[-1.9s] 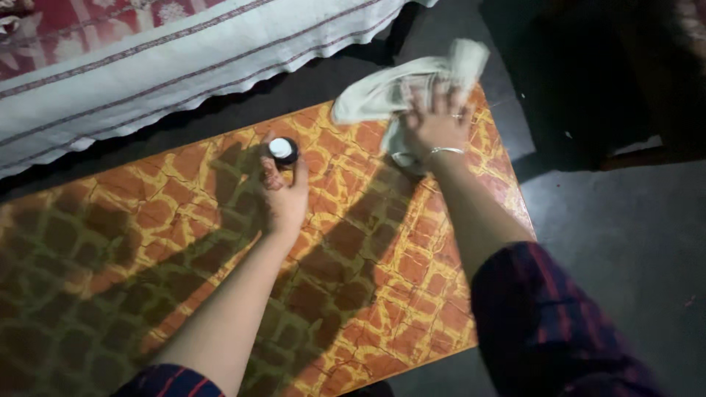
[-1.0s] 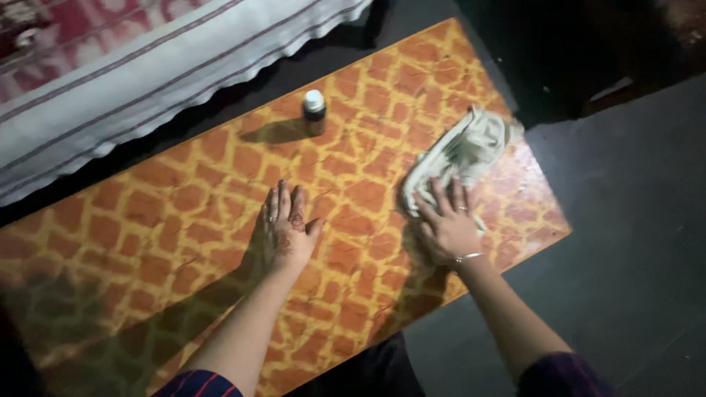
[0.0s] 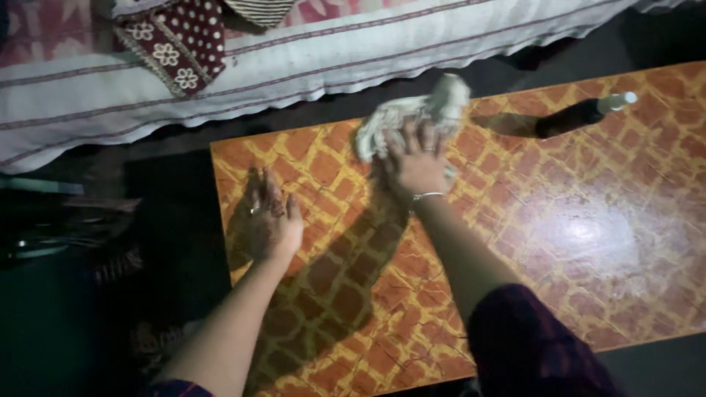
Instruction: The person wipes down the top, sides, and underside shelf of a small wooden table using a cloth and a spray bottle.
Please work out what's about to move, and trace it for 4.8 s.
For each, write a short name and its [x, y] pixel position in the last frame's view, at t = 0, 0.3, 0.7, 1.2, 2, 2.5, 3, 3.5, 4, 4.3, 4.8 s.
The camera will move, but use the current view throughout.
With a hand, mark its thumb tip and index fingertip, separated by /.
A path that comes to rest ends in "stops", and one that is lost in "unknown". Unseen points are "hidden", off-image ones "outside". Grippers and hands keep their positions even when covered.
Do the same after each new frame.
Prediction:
off-white cleaning cloth: [414, 124] [304, 173] [426, 192] [617, 243] [434, 203] [351, 212] [347, 232] [523, 275] [510, 254] [583, 260] [654, 272]
left hand: [292, 196]/[264, 167] [286, 195]/[251, 176] [353, 244]/[338, 212] [399, 257]/[382, 225] [353, 275]/[336, 246] [333, 272]/[315, 244] [341, 277]/[330, 251] [420, 293]/[429, 266] [459, 267]/[468, 236] [497, 270]/[501, 233] [530, 264]/[521, 216]
right hand: [383, 157]/[386, 126] [301, 230]/[288, 199] [428, 233]/[426, 205] [583, 273]/[600, 250] [403, 249]/[401, 217] [328, 267]/[318, 233] [335, 292]/[330, 259] [517, 302]/[526, 274] [484, 296]/[485, 267] [572, 288]/[585, 257] [596, 280]/[608, 255]

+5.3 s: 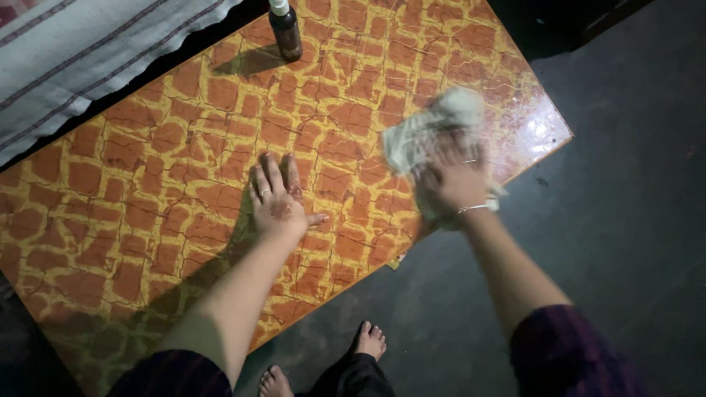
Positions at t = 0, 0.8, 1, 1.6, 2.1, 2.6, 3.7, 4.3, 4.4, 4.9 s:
off-white cleaning cloth: [439, 143] [379, 144] [469, 116] [433, 179] [508, 63] [494, 100] [542, 135] [526, 119] [568, 108] [497, 156]
left hand: [328, 220]/[286, 153] [328, 217]/[281, 142] [326, 216]/[286, 146] [417, 116]/[391, 96] [435, 109]/[425, 50] [461, 119]/[457, 32] [421, 145]/[408, 89] [404, 154]/[403, 106] [407, 158]/[410, 109] [413, 166]/[421, 119]
right hand: [421, 173]/[423, 147] [374, 170]/[373, 143] [449, 142]/[458, 117] [377, 207]/[373, 178] [491, 95]/[493, 67] [501, 117]/[516, 91] [492, 151]/[505, 121] [497, 147]/[509, 128] [520, 140]/[541, 121] [444, 174]/[477, 158]

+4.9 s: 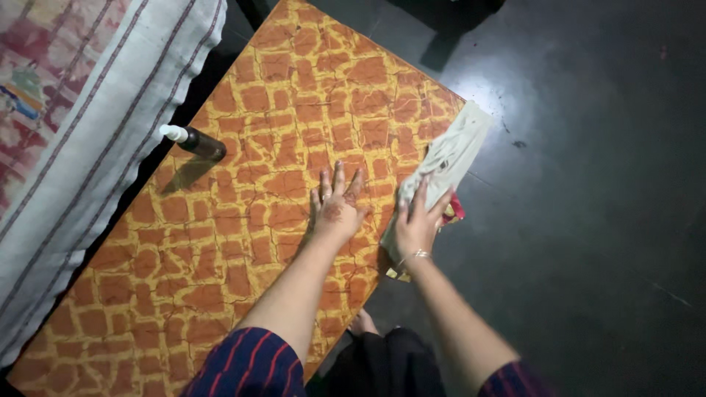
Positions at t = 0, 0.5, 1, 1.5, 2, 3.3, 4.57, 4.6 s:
off-white cleaning cloth: [443, 171] [465, 146] [416, 205] [441, 167] [407, 222] [437, 178] [457, 150] [461, 150]
left hand: [370, 211]/[361, 168] [369, 220]/[360, 173] [358, 199]/[366, 165] [361, 221]/[362, 175] stops
right hand: [403, 205]/[427, 180] [444, 160]/[482, 139] [391, 218]/[432, 203] [431, 151]/[454, 153] [381, 224]/[422, 228] [430, 159]/[458, 164] [434, 163]/[473, 140] [431, 169]/[468, 141]

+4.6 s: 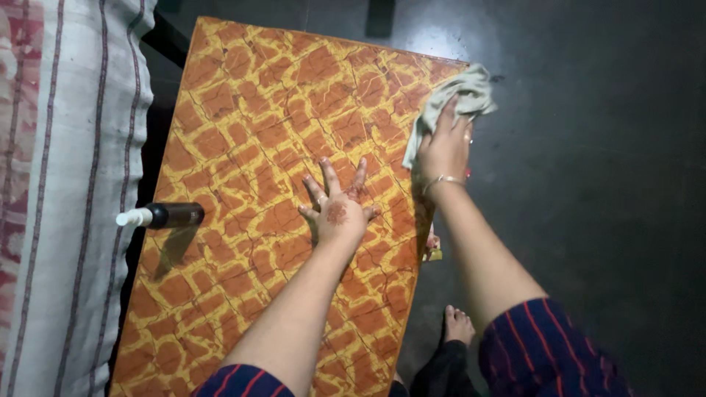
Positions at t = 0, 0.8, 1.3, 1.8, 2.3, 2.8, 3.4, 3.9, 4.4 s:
off-white cleaning cloth: [452, 103] [351, 216] [354, 199] [365, 202] [438, 187] outside hidden hidden hidden
dark spray bottle with white nozzle: [163, 215] [163, 215] [175, 215] [174, 247] [159, 311] hidden hidden hidden hidden
left hand: [380, 212]/[364, 158] [225, 194]/[151, 205] [222, 196]/[195, 191] [239, 219]/[209, 205] [272, 233]/[236, 208] outside/[399, 386] unknown
right hand: [428, 132]/[457, 91] [330, 259]/[314, 233] [323, 234]/[318, 203] [364, 224]/[347, 208] [432, 195]/[414, 158] outside unknown

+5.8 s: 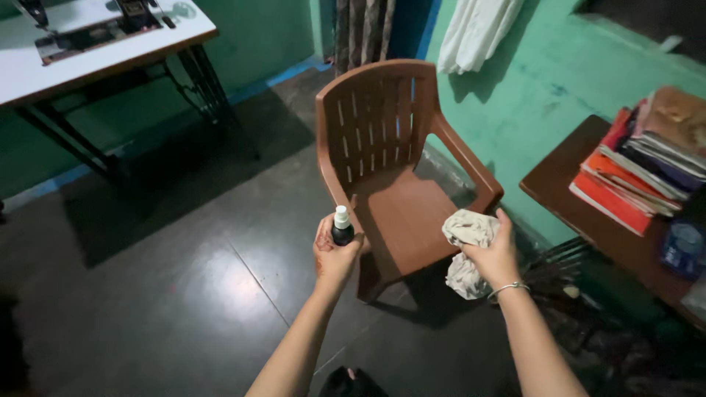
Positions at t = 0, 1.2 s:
off-white cleaning cloth: [470, 248] [483, 235]
right hand: [464, 245]/[498, 212] [486, 221]/[487, 216]

